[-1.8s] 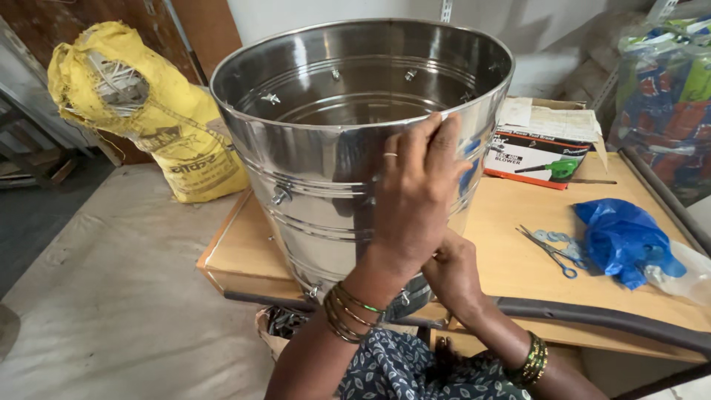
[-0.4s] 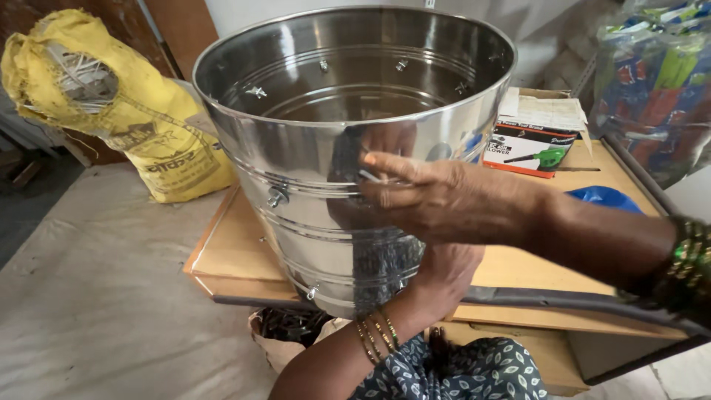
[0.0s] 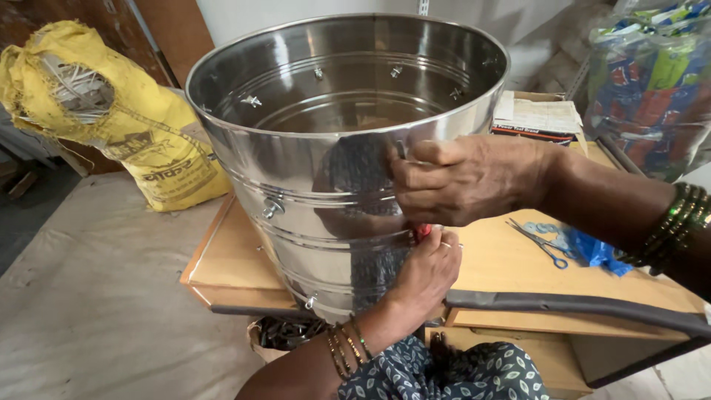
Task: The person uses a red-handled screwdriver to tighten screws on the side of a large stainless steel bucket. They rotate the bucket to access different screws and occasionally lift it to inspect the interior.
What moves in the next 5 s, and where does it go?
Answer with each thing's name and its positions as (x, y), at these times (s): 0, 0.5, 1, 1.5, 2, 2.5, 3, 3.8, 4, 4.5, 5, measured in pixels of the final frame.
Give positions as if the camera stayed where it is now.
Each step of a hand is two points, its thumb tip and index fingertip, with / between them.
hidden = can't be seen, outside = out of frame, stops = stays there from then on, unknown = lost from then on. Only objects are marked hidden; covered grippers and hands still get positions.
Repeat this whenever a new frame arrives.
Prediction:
large stainless steel bucket: (347, 161) (347, 161) (347, 161) (347, 161) (347, 161) (347, 161) (347, 161) (358, 171) (358, 170) (366, 176) (356, 170)
red-handled screwdriver: (422, 230) (411, 231) (400, 237) (385, 228) (384, 216) (399, 197) (422, 174) (439, 162) (444, 159) (458, 150) (579, 70)
left hand: (442, 256)/(438, 239) (465, 304)/(449, 297) (376, 275)/(386, 268) (336, 261)/(332, 251) (326, 234)/(324, 222) (372, 178)/(363, 159) (435, 138)/(418, 132) (470, 134)/(444, 129) (473, 130)/(445, 122) (445, 118)/(435, 108) (487, 66)/(469, 58)
right hand: (434, 200)/(413, 197) (439, 183)/(416, 178) (443, 194)/(429, 183) (441, 198)/(447, 188) (444, 213)/(448, 197) (422, 257)/(438, 216) (400, 282)/(417, 227) (402, 275)/(395, 255) (439, 206)/(453, 158) (471, 106)/(499, 79) (614, 39)/outside

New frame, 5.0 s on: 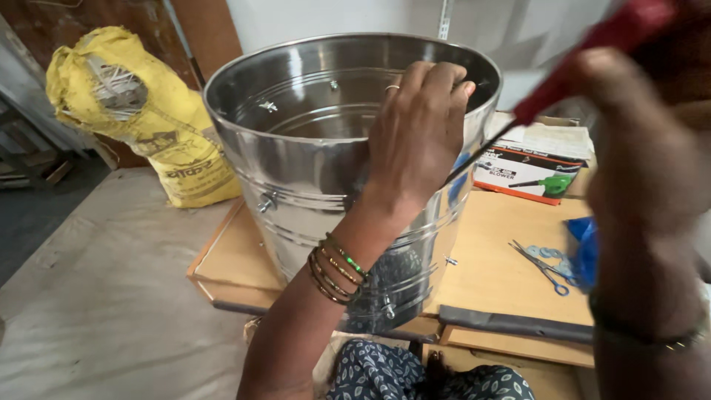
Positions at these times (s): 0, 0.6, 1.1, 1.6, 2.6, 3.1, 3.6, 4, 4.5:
red-handled screwdriver: (544, 98) (635, 134) (492, 137) (445, 135) (423, 255) (339, 253) (459, 161) (433, 242) (348, 250)
left hand: (471, 89)/(457, 82) (494, 123)/(449, 140) (414, 139)/(366, 158) (414, 143)/(371, 150) (394, 300)/(386, 277) (324, 275)/(312, 251) (399, 228)/(383, 193) (427, 294)/(423, 272) (327, 269)/(308, 250)
right hand: (572, 74)/(603, 38) (669, 101)/(688, 74) (542, 118)/(578, 58) (459, 102)/(491, 40) (432, 282)/(419, 275) (353, 265)/(350, 232) (496, 112)/(499, 102) (453, 259)/(451, 259) (382, 260)/(374, 234)

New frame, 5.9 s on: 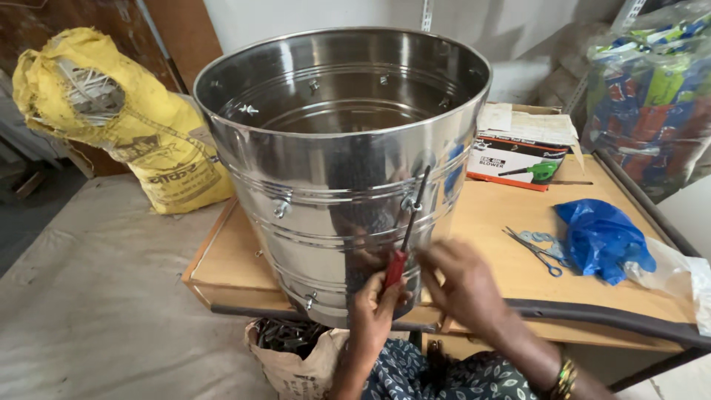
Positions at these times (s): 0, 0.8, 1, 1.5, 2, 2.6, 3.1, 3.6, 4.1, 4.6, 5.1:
red-handled screwdriver: (403, 242) (399, 161) (465, 101) (434, 202) (417, 224) (397, 252) (340, 255) (371, 178) (484, 131) (421, 219) (407, 232)
left hand: (402, 288)/(404, 280) (400, 152)/(375, 116) (471, 108)/(465, 67) (496, 196)/(497, 183) (437, 261)/(436, 253) (422, 305)/(427, 300) (318, 276)/(333, 263) (364, 167)/(359, 145) (474, 160)/(487, 94) (473, 231)/(476, 210) (451, 261)/(450, 246)
right hand: (425, 268)/(418, 252) (411, 255)/(416, 218) (395, 276)/(405, 241) (430, 357)/(418, 338) (428, 228)/(390, 224) (427, 221)/(407, 211) (395, 228)/(410, 206) (409, 246)/(410, 211) (385, 275)/(385, 247) (449, 356)/(438, 344) (430, 220)/(394, 232)

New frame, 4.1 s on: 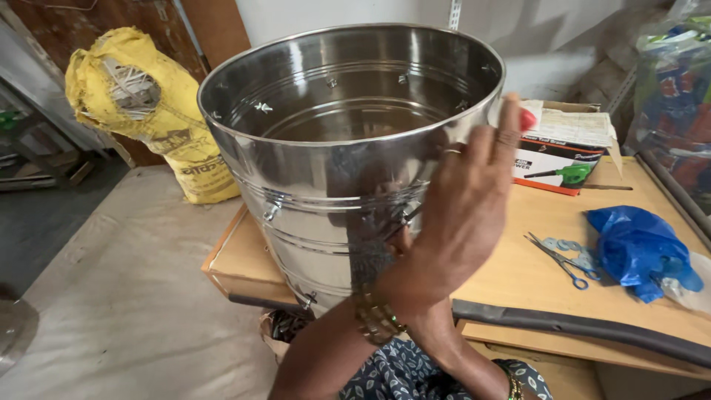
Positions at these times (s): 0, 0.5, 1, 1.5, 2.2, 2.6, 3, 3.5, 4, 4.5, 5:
red-handled screwdriver: (505, 133) (435, 224) (419, 237) (402, 251) (373, 261) (376, 270) (364, 268) (333, 250) (359, 203) (408, 114) (466, 99)
left hand: (491, 166)/(507, 94) (491, 240)/(494, 218) (466, 270)/(466, 253) (420, 298)/(414, 292) (401, 328)/(386, 327) (358, 304)/(370, 288) (350, 296)/(350, 284) (280, 275)/(268, 258) (318, 179)/(292, 147) (414, 129)/(391, 80) (468, 107)/(460, 60)
right hand: (393, 280)/(395, 250) (451, 373)/(440, 359) (441, 228)/(400, 238) (431, 235)/(390, 233) (411, 220)/(402, 216) (407, 226)/(398, 207) (405, 228)/(401, 213) (432, 232)/(418, 219) (413, 261)/(415, 225) (396, 273)/(407, 232) (385, 278)/(397, 239)

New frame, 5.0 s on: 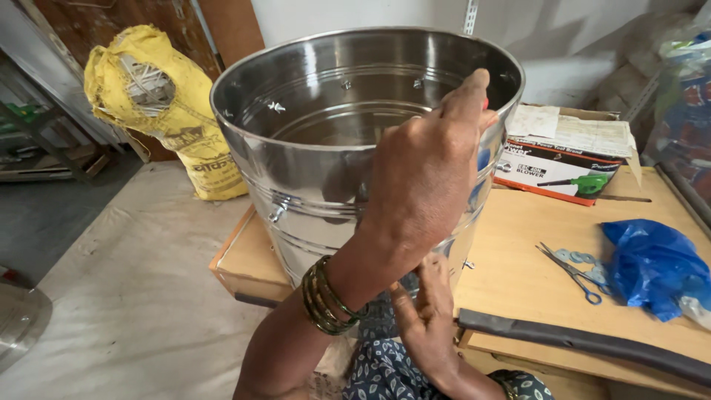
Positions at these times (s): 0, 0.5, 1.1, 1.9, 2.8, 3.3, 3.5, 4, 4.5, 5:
large stainless steel bucket: (363, 173) (363, 173) (363, 173) (356, 176) (357, 178) (337, 181) (335, 182) (340, 186) (352, 181) (352, 181)
red-handled screwdriver: (484, 106) (448, 117) (381, 139) (679, 256) (566, 182) (380, 161) (373, 156) (451, 157) (454, 249) (351, 273)
left hand: (488, 115)/(481, 67) (484, 115)/(488, 82) (365, 47)/(365, 26) (536, 87)/(504, 80) (408, 126)/(370, 157) (397, 131)/(360, 158) (389, 137)/(363, 148) (373, 131)/(350, 143) (330, 245)/(323, 227) (320, 311)/(314, 289)
right hand: (395, 284)/(407, 245) (383, 285)/(391, 246) (458, 273)/(443, 253) (668, 260)/(693, 238) (562, 202)/(660, 146) (388, 173)/(374, 58) (375, 162)/(363, 60) (469, 126)/(482, 98) (477, 267)/(473, 258) (336, 303)/(340, 296)

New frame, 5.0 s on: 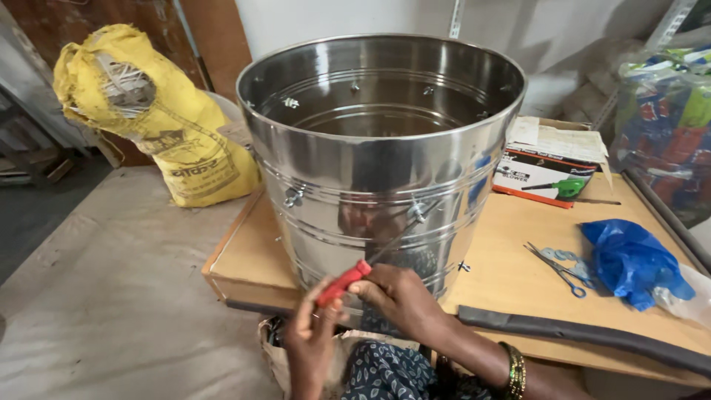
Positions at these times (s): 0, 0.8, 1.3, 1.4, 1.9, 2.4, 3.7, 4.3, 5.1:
red-handled screwdriver: (367, 264) (483, 153) (438, 252) (424, 254) (411, 260) (348, 249) (458, 232) (446, 258) (395, 268)
left hand: (336, 302)/(327, 281) (428, 234)/(417, 192) (425, 299)/(422, 279) (419, 301)/(419, 281) (409, 297)/(414, 289) (302, 273)/(293, 258) (526, 273)/(522, 248) (465, 292)/(465, 281) (417, 300)/(436, 296)
right hand: (355, 292)/(356, 287) (517, 124)/(529, 95) (458, 277)/(454, 275) (438, 286)/(436, 280) (441, 238)/(417, 211) (451, 218)/(434, 203) (514, 352)/(486, 323) (430, 225)/(414, 229) (424, 236)/(407, 227)

